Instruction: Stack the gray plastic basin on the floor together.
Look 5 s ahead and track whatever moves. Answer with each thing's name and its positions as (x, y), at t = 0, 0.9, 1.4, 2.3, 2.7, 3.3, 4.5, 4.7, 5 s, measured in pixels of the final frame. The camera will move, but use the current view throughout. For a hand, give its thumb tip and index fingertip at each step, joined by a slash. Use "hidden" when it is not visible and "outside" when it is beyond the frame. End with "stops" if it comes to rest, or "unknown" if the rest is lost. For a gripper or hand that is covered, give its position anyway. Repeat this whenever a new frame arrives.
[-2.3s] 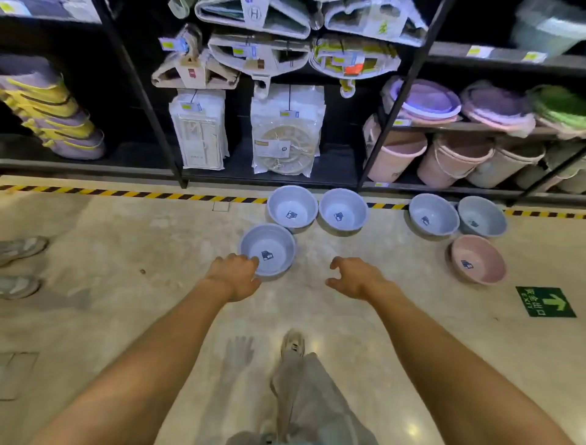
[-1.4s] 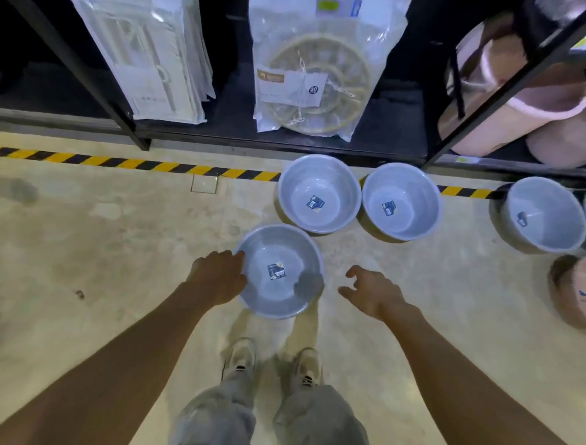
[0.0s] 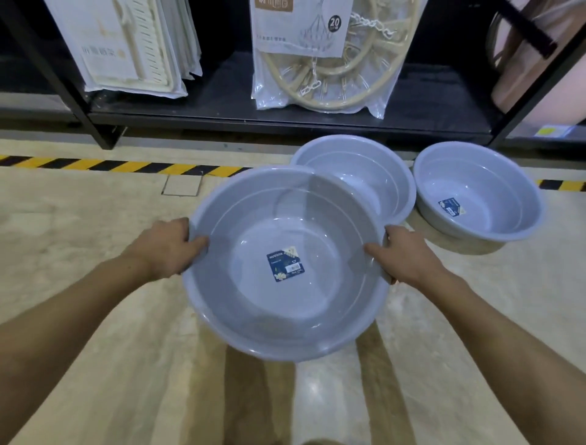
gray plastic basin: (287, 261) (364, 157) (351, 181) (348, 182) (348, 183) (360, 147) (522, 140) (504, 163) (486, 181)
left hand: (207, 238)/(190, 248) (296, 144)/(280, 153) (296, 162)/(285, 171) (306, 187)/(288, 194) (304, 193)/(299, 203) (308, 159)/(297, 177) (456, 142)/(434, 158) (444, 159)/(427, 171) (434, 173)/(417, 177)
right hand: (370, 246)/(379, 253) (431, 154)/(445, 160) (411, 177)/(420, 182) (402, 203)/(420, 202) (392, 211)/(402, 212) (416, 174)/(421, 181) (583, 183)/outside (559, 202)/(562, 213) (534, 221)/(539, 232)

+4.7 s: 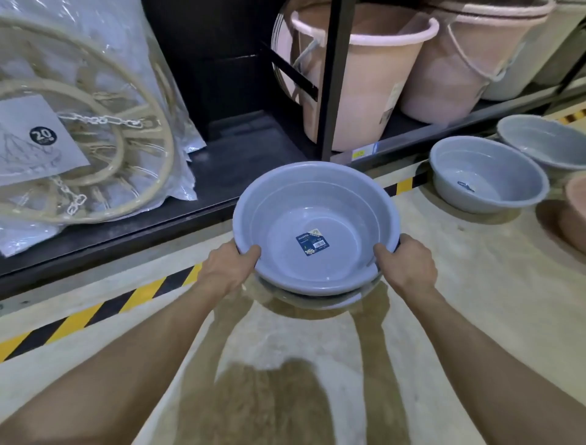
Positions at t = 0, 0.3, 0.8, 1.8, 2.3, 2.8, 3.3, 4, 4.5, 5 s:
gray plastic basin: (316, 228) (315, 243) (315, 250) (318, 247) (481, 51) hidden hidden outside outside (537, 112)
left hand: (256, 246)/(247, 263) (260, 257)/(252, 260) (263, 268)/(256, 273) (261, 255)/(252, 251) (332, 63)/(311, 72) unknown
right hand: (381, 246)/(389, 255) (375, 266)/(385, 272) (369, 273)/(381, 276) (378, 270)/(386, 270) outside unknown

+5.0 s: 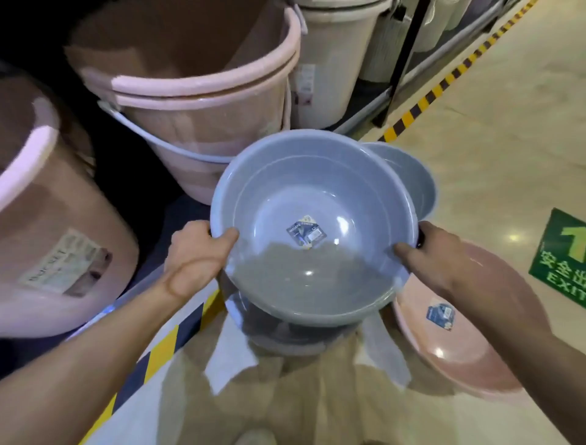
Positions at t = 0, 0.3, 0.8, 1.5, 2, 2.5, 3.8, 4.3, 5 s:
gray plastic basin: (313, 227) (313, 246) (299, 267) (295, 276) (295, 278) (321, 242) (389, 174) (380, 184) (395, 191)
left hand: (234, 228)/(225, 247) (236, 250)/(226, 271) (232, 273)/(220, 289) (234, 284)/(219, 291) (234, 284)/(219, 291) (250, 241)/(239, 247) (338, 158)/(322, 168) (330, 172)/(315, 175) (355, 168)/(339, 155)
right hand: (396, 244)/(408, 243) (394, 257)/(403, 257) (372, 271)/(385, 276) (362, 286)/(375, 285) (360, 283)/(373, 282) (393, 252)/(405, 255) (443, 191)/(450, 200) (432, 204)/(439, 210) (455, 195)/(457, 200)

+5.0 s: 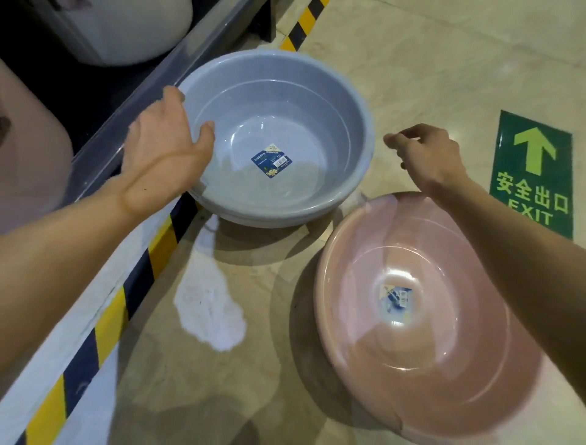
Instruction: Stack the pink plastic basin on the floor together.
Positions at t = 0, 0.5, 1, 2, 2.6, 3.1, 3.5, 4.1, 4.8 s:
pink plastic basin: (426, 312) (426, 312) (420, 317) hidden hidden hidden hidden outside outside
left hand: (211, 122)/(180, 103) (425, 220)/(420, 185) (384, 214)/(372, 208) unknown
right hand: (386, 131)/(390, 136) outside (508, 343)/(499, 340) unknown

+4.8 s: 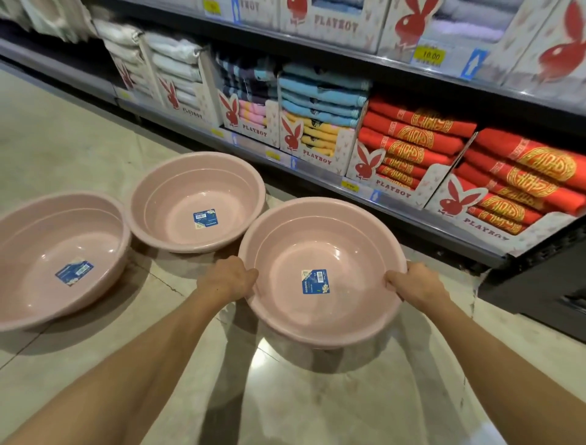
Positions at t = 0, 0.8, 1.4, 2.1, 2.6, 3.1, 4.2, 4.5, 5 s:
pink plastic basin: (321, 271) (302, 212) (188, 163) (200, 199) (205, 203) (146, 147) (44, 254) (52, 257) outside
left hand: (253, 269)/(239, 279) (217, 212)/(211, 222) (101, 167)/(100, 183) (133, 202)/(129, 211) (140, 207)/(129, 210) (60, 160)/(56, 172) outside outside outside
right hand: (384, 276)/(389, 274) (372, 222)/(380, 217) (259, 161)/(268, 160) (257, 194)/(268, 192) (258, 199)/(266, 203) (215, 132)/(225, 140) (111, 209)/(124, 211) (121, 217)/(133, 219) (44, 167)/(58, 169)

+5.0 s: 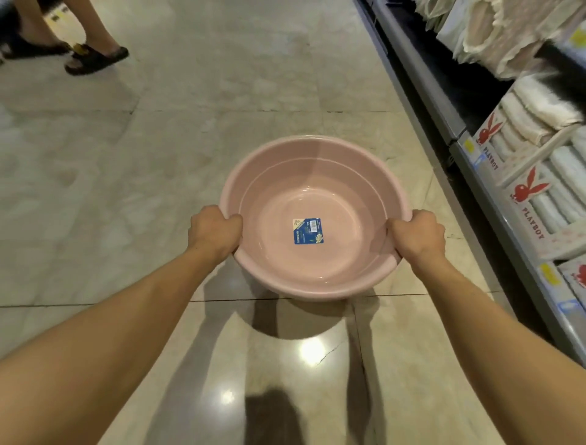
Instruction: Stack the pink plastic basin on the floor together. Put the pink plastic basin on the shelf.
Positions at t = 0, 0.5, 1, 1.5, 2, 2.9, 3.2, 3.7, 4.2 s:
pink plastic basin: (315, 217) hidden hidden hidden hidden outside outside outside outside

